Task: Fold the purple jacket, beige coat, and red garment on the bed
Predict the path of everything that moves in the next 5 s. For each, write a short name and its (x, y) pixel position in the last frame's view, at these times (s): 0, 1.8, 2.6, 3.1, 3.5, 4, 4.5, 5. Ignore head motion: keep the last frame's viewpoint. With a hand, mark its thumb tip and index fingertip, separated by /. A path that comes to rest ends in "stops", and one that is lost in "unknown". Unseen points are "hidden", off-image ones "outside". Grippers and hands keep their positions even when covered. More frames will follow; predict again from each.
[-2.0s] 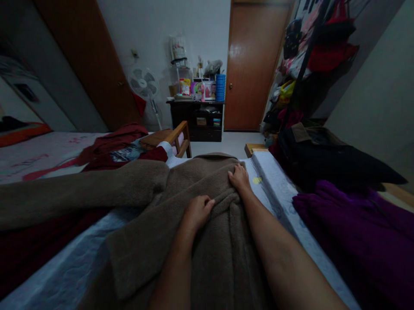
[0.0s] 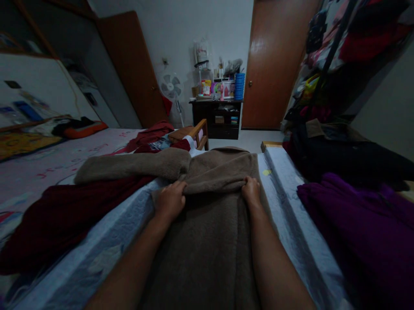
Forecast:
left hand: (181, 197)/(187, 186) (219, 185)/(216, 181) (230, 185)/(233, 179) (228, 183)/(231, 183) (227, 192)/(227, 192) (217, 190)/(218, 191) (205, 199)/(212, 188) (202, 199)/(205, 198)

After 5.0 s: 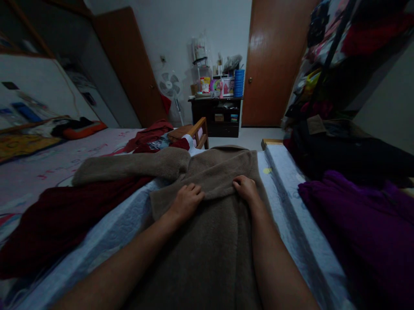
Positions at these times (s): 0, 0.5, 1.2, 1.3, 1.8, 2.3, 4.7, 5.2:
left hand: (201, 198)/(205, 198) (179, 210)/(193, 199) (179, 213)/(184, 200) (176, 210)/(178, 199) (166, 201)/(151, 194) (173, 200)/(170, 196) (182, 155)/(189, 152) (269, 302)/(287, 281)
right hand: (234, 183)/(232, 182) (249, 178)/(243, 172) (241, 182)/(238, 175) (241, 181)/(238, 175) (241, 181)/(238, 175) (242, 181)/(238, 176) (244, 187)/(239, 187) (250, 173)/(242, 182)

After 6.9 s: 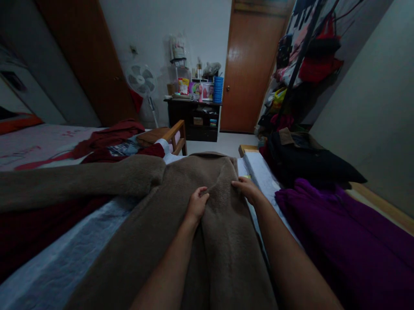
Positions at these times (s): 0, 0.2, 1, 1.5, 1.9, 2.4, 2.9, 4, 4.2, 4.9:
beige fleece coat: (203, 227) (203, 226) (185, 215) (183, 215) (182, 211) (187, 212) (189, 212) (189, 224) (185, 225) (176, 255)
left hand: (210, 194)/(209, 189) (211, 192)/(209, 190) (208, 193)/(207, 191) (213, 198)/(210, 192) (211, 196)/(209, 188) (221, 203)/(226, 190) (236, 229)/(233, 200) unknown
right hand: (231, 183)/(230, 182) (228, 167)/(228, 168) (228, 165)/(228, 164) (227, 164)/(226, 164) (226, 170)/(226, 169) (226, 169)/(225, 162) (225, 167)/(225, 160) (243, 240)/(247, 217) (252, 283)/(253, 236) (240, 255)/(236, 232)

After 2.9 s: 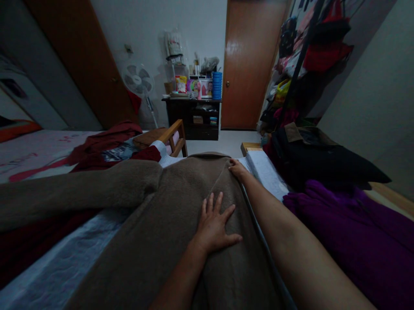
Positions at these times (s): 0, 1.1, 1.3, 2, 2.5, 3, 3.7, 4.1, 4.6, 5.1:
beige fleece coat: (188, 220) (186, 238) (181, 240) (170, 279) (169, 287) (166, 297) (174, 277) (179, 262) (183, 247) (189, 228)
right hand: (226, 169)/(226, 161) (249, 257)/(252, 227) outside/(261, 252) (246, 278)/(240, 247) (236, 276)/(236, 245) (236, 278)/(236, 247) (239, 230)/(236, 216) (238, 216)/(235, 202) (232, 209)/(232, 196) (232, 187)/(225, 176)

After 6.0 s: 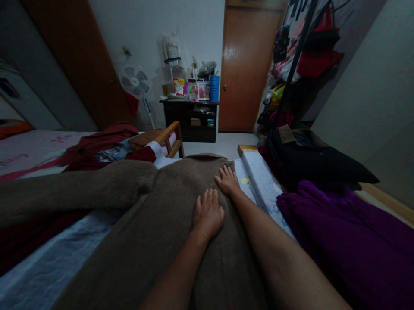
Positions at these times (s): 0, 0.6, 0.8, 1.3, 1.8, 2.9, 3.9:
beige fleece coat: (184, 224) (183, 221) (183, 220) (184, 219) (183, 218) (181, 222) (174, 241)
right hand: (215, 176)/(220, 168) (217, 172)/(222, 164) (219, 169)/(225, 166) (225, 164)/(224, 166) (225, 165)/(226, 165) (217, 175)/(221, 167) (225, 247)/(231, 221)

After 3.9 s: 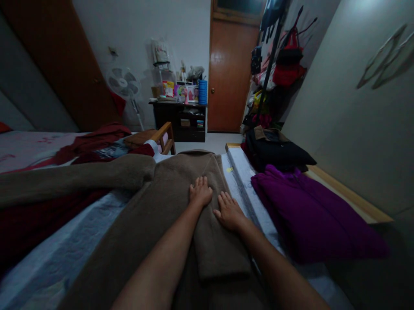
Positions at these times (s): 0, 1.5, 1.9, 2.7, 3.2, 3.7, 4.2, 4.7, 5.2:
beige fleece coat: (176, 212) (163, 243) (164, 243) (163, 242) (162, 242) (161, 241) (164, 242) (171, 247) (171, 247)
left hand: (209, 187)/(205, 178) (216, 259)/(218, 233) (213, 258)/(218, 233) unknown
right hand: (214, 211)/(218, 196) (225, 267)/(222, 240) (223, 274)/(222, 242) (222, 273)/(222, 244) (211, 276)/(214, 247) (211, 276)/(213, 247) (210, 253)/(207, 238) stops

